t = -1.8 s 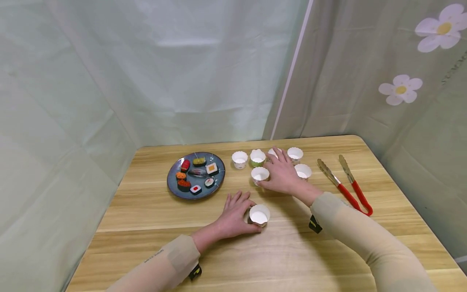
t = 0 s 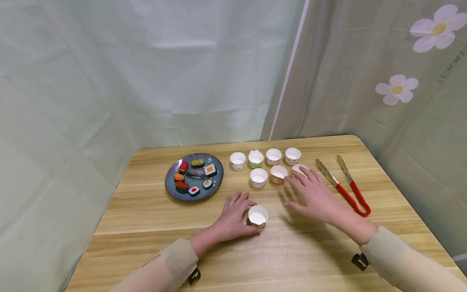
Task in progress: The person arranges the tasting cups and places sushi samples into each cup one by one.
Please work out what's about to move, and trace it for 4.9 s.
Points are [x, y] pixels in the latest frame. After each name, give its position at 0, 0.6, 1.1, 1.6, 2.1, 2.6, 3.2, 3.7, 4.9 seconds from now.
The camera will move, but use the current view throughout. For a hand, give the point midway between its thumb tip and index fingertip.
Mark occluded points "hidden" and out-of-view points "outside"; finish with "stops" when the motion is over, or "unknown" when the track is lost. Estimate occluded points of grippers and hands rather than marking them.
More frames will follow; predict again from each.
white paper cup with patterned side: [258, 217] [256, 212] [241, 190] [237, 177] stops
left hand: [251, 219] [249, 214] [234, 191] [230, 177] [232, 176] [232, 177] [225, 170] [194, 160] [145, 173]
right hand: [278, 190] [283, 200] [284, 202] [282, 203] [282, 204] [281, 205] [286, 202] [288, 201] [338, 172]

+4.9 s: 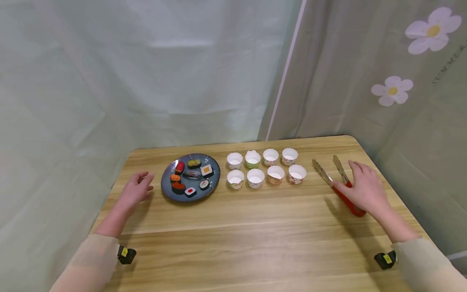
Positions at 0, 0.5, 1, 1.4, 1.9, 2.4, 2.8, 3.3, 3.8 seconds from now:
red-handled metal tongs: [341, 185] [340, 185] [341, 185] [340, 185] [341, 184] [340, 184] [341, 170] [315, 148] [277, 149]
left hand: [141, 173] [147, 179] [155, 180] [154, 182] stops
right hand: [334, 173] [334, 187] [332, 191] [332, 193] [332, 194] [334, 194] [335, 181] [309, 156] [270, 152]

